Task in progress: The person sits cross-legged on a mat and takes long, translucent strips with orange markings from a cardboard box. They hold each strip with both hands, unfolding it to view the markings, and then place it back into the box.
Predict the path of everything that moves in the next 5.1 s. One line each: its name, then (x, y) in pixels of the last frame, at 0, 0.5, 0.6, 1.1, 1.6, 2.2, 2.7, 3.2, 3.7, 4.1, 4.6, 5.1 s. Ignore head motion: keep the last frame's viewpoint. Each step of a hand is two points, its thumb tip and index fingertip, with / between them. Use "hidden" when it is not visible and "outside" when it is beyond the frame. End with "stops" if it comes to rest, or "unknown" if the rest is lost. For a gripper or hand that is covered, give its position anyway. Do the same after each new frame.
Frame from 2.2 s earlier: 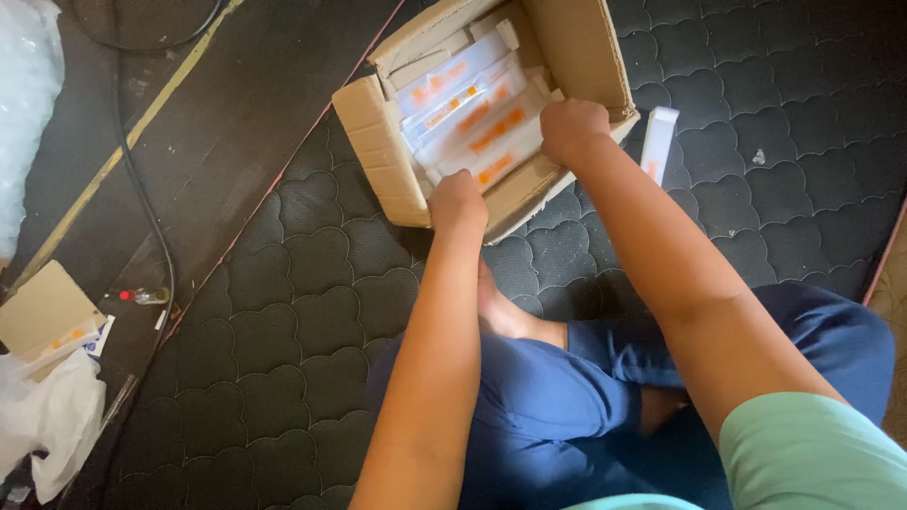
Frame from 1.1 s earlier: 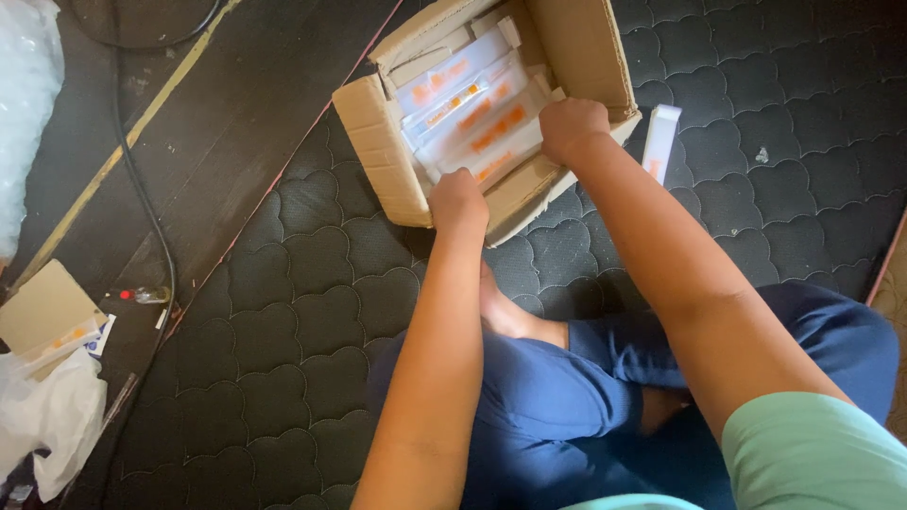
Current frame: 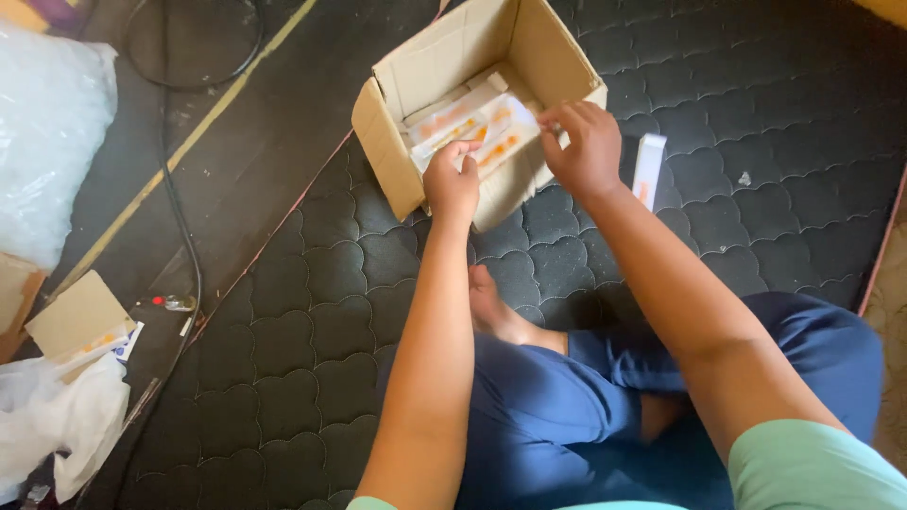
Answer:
translucent strip with orange markings: (503, 125) (565, 151) (574, 169) (639, 209) (631, 190) (641, 189) (637, 185) (636, 184) (638, 183) (643, 179) (642, 178) (652, 177)
left hand: (468, 158)/(477, 146) (490, 172)/(500, 159) (501, 185)/(509, 176) (553, 210)/(540, 192) (561, 195)/(547, 181) (560, 195)/(550, 187) (556, 190)/(546, 183) (556, 188)/(545, 181) (558, 184)/(547, 177) (567, 181)/(565, 170) (563, 189)/(554, 186) (579, 189)/(568, 185)
right hand: (547, 126)/(542, 121) (630, 184)/(628, 183) (649, 194)/(644, 193) (728, 209)/(733, 195) (708, 182)/(708, 169) (719, 176)/(712, 166) (724, 174)/(711, 164) (724, 172)/(710, 162) (722, 173)/(709, 163) (721, 172)/(709, 161) (732, 162)/(710, 157) (683, 173)/(676, 168)

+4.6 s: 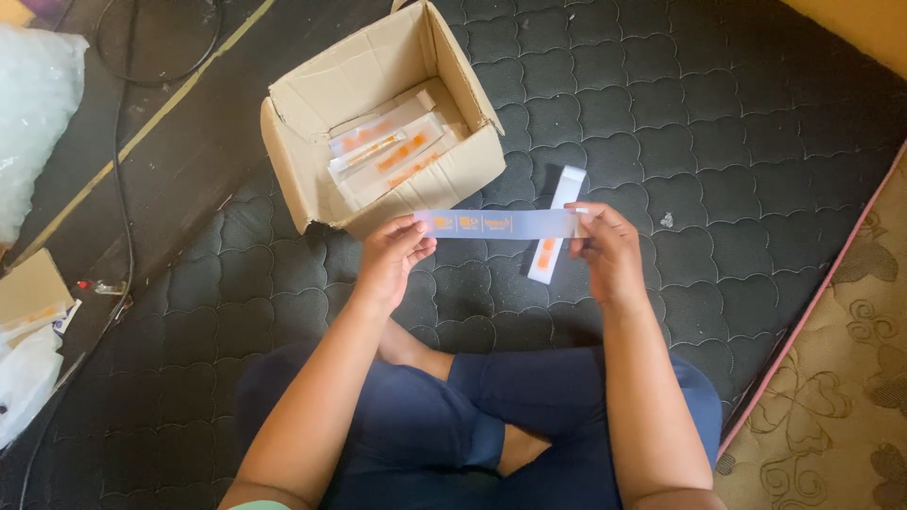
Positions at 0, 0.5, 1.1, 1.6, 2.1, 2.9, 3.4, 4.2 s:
translucent strip with orange markings: (500, 224) (507, 224) (542, 245) (529, 246) (523, 247) stops
left hand: (424, 226)/(420, 222) (431, 230)/(427, 224) (461, 253)/(457, 243) (471, 262)/(467, 254) (463, 260)/(461, 252) (454, 256)/(452, 247) (450, 253)/(448, 243) (442, 246)/(439, 237)
right hand: (584, 218)/(570, 209) (537, 224)/(534, 217) (475, 252)/(482, 253) (468, 258)/(475, 262) (480, 250)/(476, 244) (496, 244)/(485, 234) (503, 242)/(491, 230) (509, 241)/(497, 227)

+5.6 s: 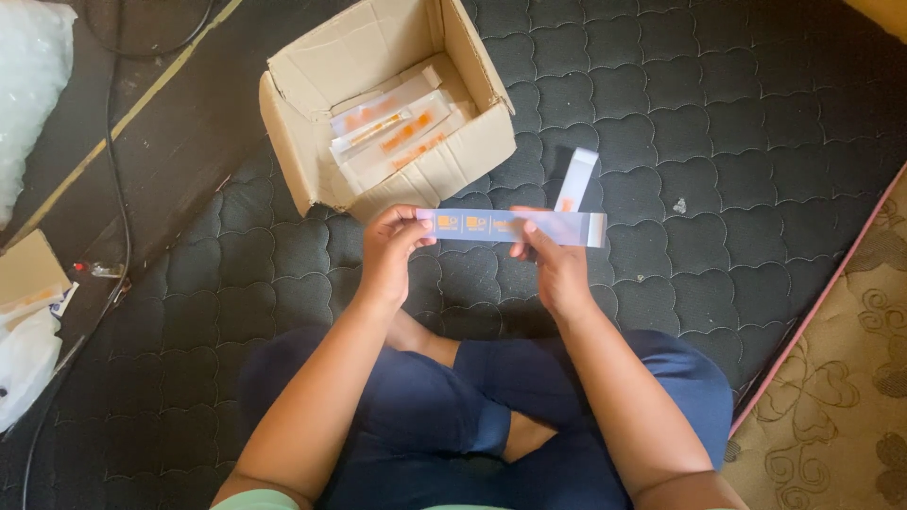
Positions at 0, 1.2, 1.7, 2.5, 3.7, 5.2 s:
translucent strip with orange markings: (512, 227) (486, 211) (470, 218) (423, 251) (440, 243) (471, 231)
left hand: (431, 222)/(428, 217) (411, 210)/(408, 204) (450, 219)/(467, 204) (485, 246)/(492, 267) (476, 233)/(482, 231) (448, 221)/(464, 208)
right hand: (530, 224)/(516, 209) (558, 214)/(552, 200) (540, 222)/(537, 207) (488, 259)/(493, 241) (506, 247)/(512, 231) (540, 230)/(548, 216)

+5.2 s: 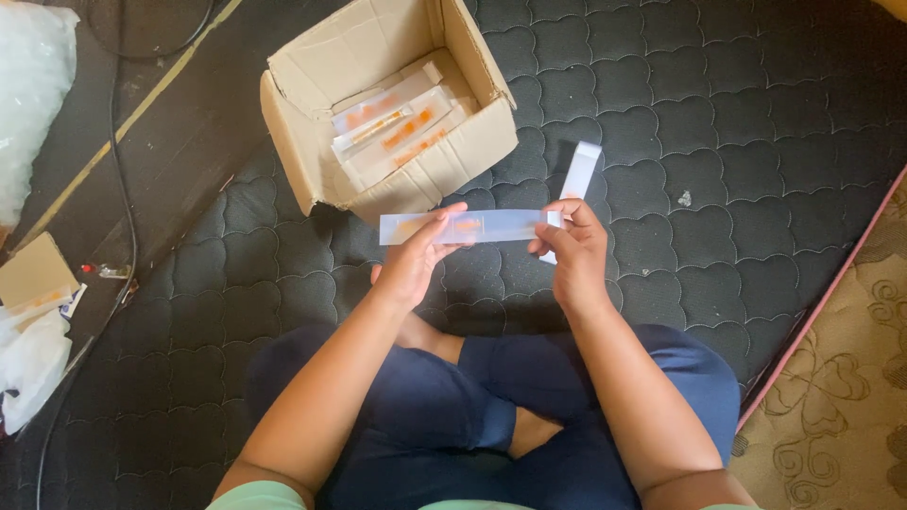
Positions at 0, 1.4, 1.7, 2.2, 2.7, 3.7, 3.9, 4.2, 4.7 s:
translucent strip with orange markings: (471, 227) (492, 218) (500, 213) stops
left hand: (447, 217)/(464, 204) (428, 202)/(437, 194) (419, 204)/(423, 192) (425, 211)/(419, 193) stops
right hand: (540, 225)/(548, 211) (560, 219)/(567, 207) (570, 216)/(576, 204) (579, 214)/(582, 202) stops

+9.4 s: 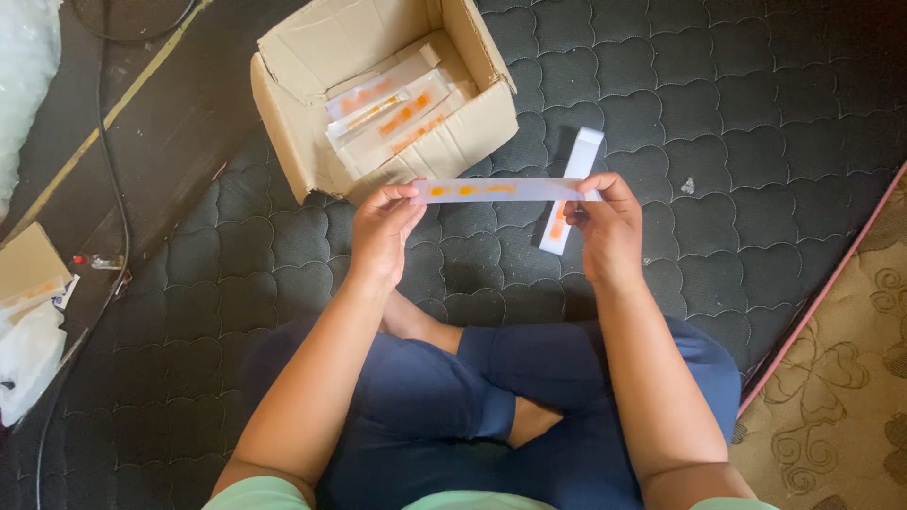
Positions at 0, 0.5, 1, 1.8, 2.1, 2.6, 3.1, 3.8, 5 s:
translucent strip with orange markings: (506, 188) (506, 189) (507, 185) (512, 190) (514, 190) (512, 186) (514, 192) (514, 197) (521, 202)
left hand: (422, 199)/(416, 194) (422, 199)/(416, 193) (424, 199)/(417, 190) (431, 200)/(423, 193) (432, 202)/(423, 194) (427, 204)/(422, 197) (411, 202)/(414, 197) (432, 202)/(419, 192) (443, 208)/(432, 196)
right hand: (581, 196)/(580, 190) (583, 198)/(581, 190) (584, 199)/(580, 184) (588, 188)/(589, 172) (589, 186)/(593, 170) (589, 191)/(589, 180) (613, 201)/(591, 184) (576, 196)/(570, 168) (552, 205)/(558, 190)

